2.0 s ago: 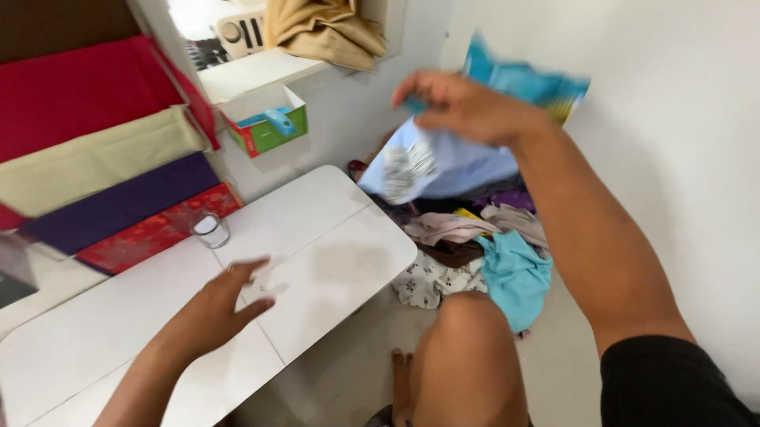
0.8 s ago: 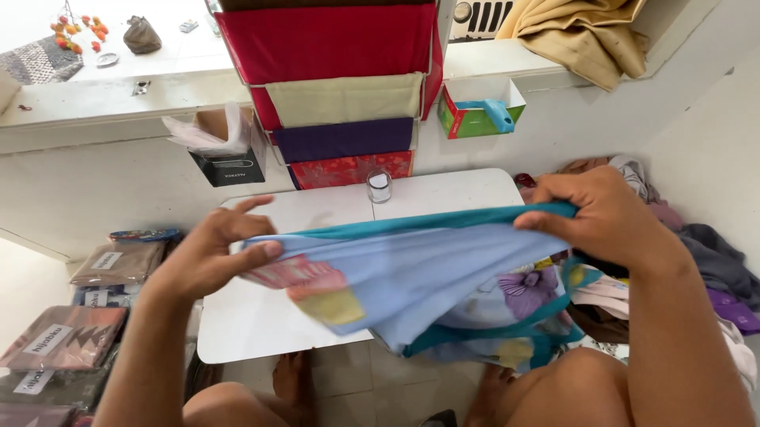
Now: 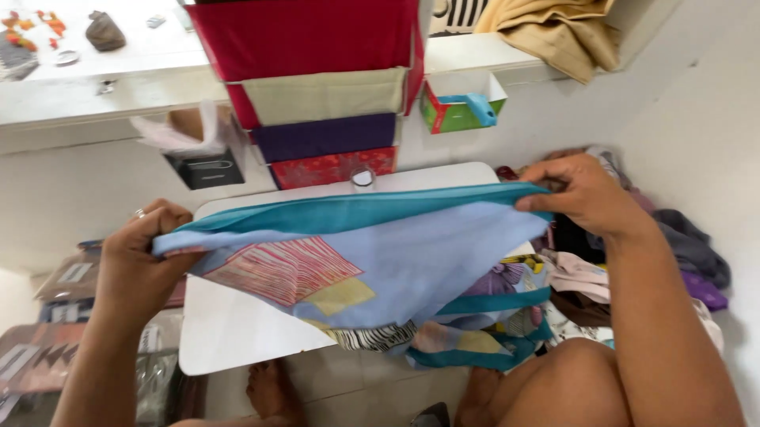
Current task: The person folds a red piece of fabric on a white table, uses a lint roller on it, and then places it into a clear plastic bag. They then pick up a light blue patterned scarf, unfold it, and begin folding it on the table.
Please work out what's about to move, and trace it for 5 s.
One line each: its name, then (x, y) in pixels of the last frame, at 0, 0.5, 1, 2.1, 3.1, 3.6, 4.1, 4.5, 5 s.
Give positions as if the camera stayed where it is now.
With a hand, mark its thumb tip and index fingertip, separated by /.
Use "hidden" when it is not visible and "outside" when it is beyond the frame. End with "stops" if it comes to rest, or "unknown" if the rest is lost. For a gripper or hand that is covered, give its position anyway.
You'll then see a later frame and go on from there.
light blue patterned scarf with teal border: (386, 261) (417, 248) (450, 242) (438, 251) (439, 300) (442, 283) (455, 255) (448, 259) (431, 266)
left hand: (212, 247)/(175, 256) (265, 277)/(255, 269) (295, 261)/(271, 260) (265, 194)/(246, 164) (394, 233)/(396, 185) (412, 249)/(402, 255) (379, 288)/(359, 293) (301, 280)/(279, 295) (252, 243)/(245, 272)
right hand: (525, 210)/(521, 197) (567, 147)/(563, 139) (628, 125)/(640, 118) (574, 172)/(578, 166) (397, 256)/(394, 235) (438, 189)/(433, 190) (546, 140)/(542, 129) (664, 118)/(663, 112) (702, 131)/(672, 120)

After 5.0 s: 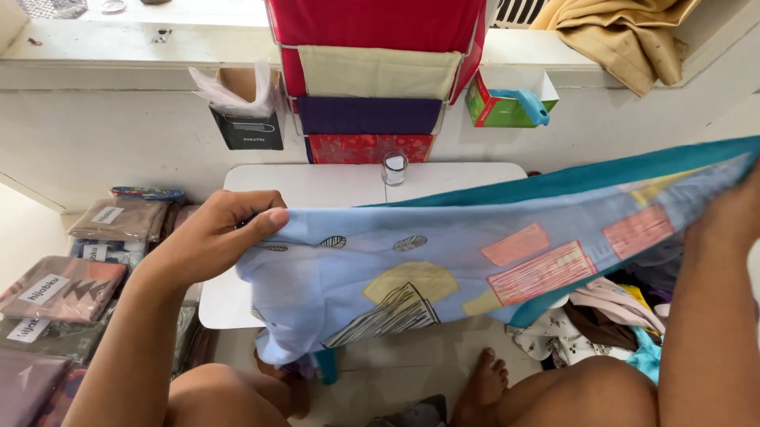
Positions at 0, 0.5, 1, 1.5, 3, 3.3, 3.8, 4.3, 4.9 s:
light blue patterned scarf with teal border: (457, 261) (461, 268) (459, 271) (462, 266) (401, 290) (400, 290) (404, 283) (403, 281) (433, 270)
left hand: (285, 214)/(273, 242) (319, 248)/(305, 250) (337, 244)/(323, 250) (339, 265)/(327, 256) (375, 248)/(371, 246) (374, 237)/(376, 227) (376, 227)/(372, 224) (390, 227)/(374, 237) (312, 240)/(293, 242)
right hand: outside/(730, 143) (745, 160)/(712, 150) (737, 167)/(707, 149) (731, 158)/(700, 140) (442, 235)/(439, 234) (449, 226)/(446, 225) (467, 214)/(470, 213) (480, 212)/(479, 217) (587, 188)/(586, 179)

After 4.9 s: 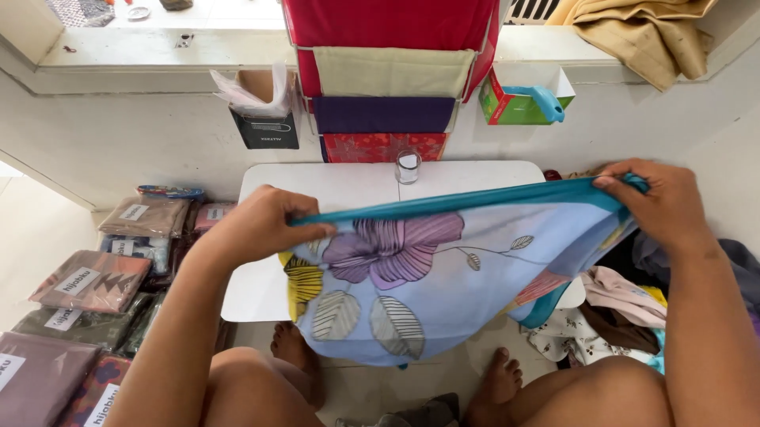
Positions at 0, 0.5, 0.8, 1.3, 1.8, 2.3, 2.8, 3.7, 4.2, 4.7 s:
light blue patterned scarf with teal border: (445, 267) (449, 257) (439, 250) (456, 248) (432, 281) (405, 296) (403, 285) (420, 275) (418, 282) (424, 283)
left hand: (327, 235)/(308, 237) (330, 257)/(307, 239) (329, 250)/(304, 245) (291, 244)/(292, 239) (356, 209)/(343, 228) (354, 224)/(353, 234) (345, 238)/(345, 238) (387, 250)/(387, 223) (383, 228)/(392, 220) (387, 208)/(395, 218)
right hand: (604, 185)/(603, 176) (603, 184)/(604, 179) (632, 161)/(638, 159) (714, 150)/(722, 155) (555, 187)/(581, 154) (400, 281)/(404, 277) (404, 323)/(406, 319) (416, 219)/(420, 210) (387, 243)/(388, 234) (399, 237)/(395, 237)

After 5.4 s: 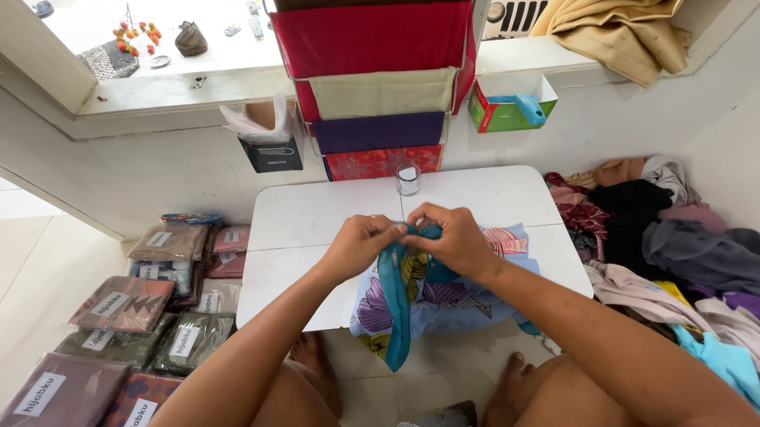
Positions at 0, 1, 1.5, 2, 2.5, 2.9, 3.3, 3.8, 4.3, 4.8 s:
light blue patterned scarf with teal border: (437, 288) (411, 277) (427, 278) (441, 291) (433, 281) (418, 241) (414, 258) (422, 274) (416, 271) (414, 260)
left hand: (400, 232)/(405, 242) (286, 213)/(289, 208) (361, 239)/(364, 235) (442, 253)/(448, 255) (371, 277)/(380, 285) (143, 200)/(152, 200) (312, 213)/(310, 212) (398, 248)/(399, 249) (392, 241)/(393, 236) (401, 292)/(399, 283)
right hand: (400, 237)/(407, 228) (546, 247)/(539, 243) (493, 238)/(486, 240) (464, 241)/(461, 238) (502, 314)/(495, 314) outside/(741, 136) (498, 199)/(504, 197) (412, 247)/(412, 250) (409, 221)/(401, 238) (422, 218)/(407, 249)

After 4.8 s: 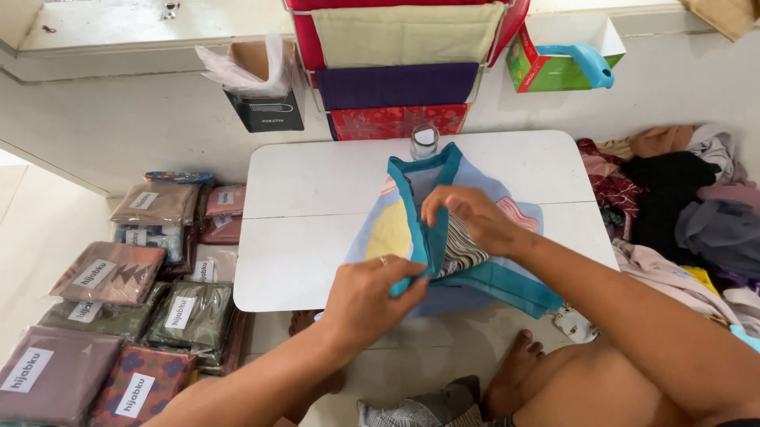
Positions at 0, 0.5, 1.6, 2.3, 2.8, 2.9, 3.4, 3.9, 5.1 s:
light blue patterned scarf with teal border: (439, 243) (428, 266) (358, 303) (353, 285) (360, 277) (364, 282) (366, 267) (366, 269) (373, 266)
left hand: (424, 281)/(422, 270) (336, 281)/(336, 260) (115, 178)/(117, 182) (139, 180)/(140, 184) (128, 178)/(128, 183) (131, 183)/(131, 186) (132, 186)/(132, 191) (135, 185)/(134, 189) (140, 170)/(150, 175)
right hand: (452, 194)/(429, 227) (425, 245)/(440, 257) outside outside/(620, 404) (580, 315)/(580, 301) (586, 335)/(587, 320) (583, 254)/(597, 228) (607, 291)/(607, 277) (579, 246)/(606, 232)

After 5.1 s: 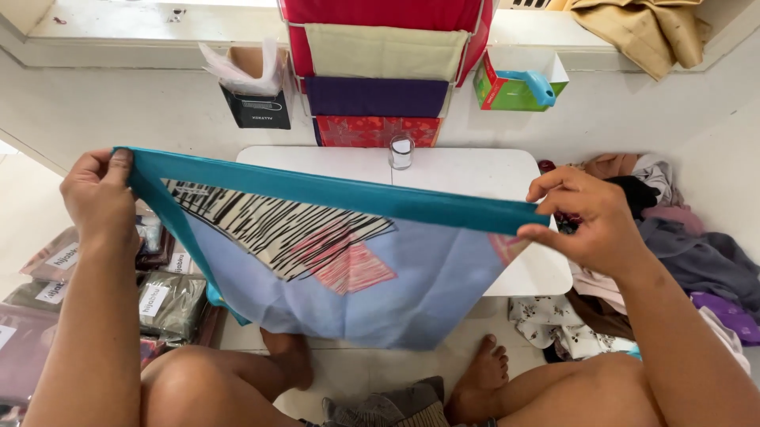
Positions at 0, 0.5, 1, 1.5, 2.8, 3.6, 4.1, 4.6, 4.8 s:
light blue patterned scarf with teal border: (338, 251) (359, 237) (388, 288) (423, 66) (384, 261) (385, 257) (391, 243) (393, 216) (393, 217)
left hand: (120, 152)/(129, 158) (152, 155)/(153, 151) (200, 193)/(211, 202) outside (249, 227)/(252, 224) (299, 200)/(295, 194) (326, 226)/(319, 202) (340, 246)/(335, 203) (335, 245)/(329, 204)
right hand: (519, 238)/(541, 225) (572, 213)/(565, 169) (620, 215)/(606, 210) unknown

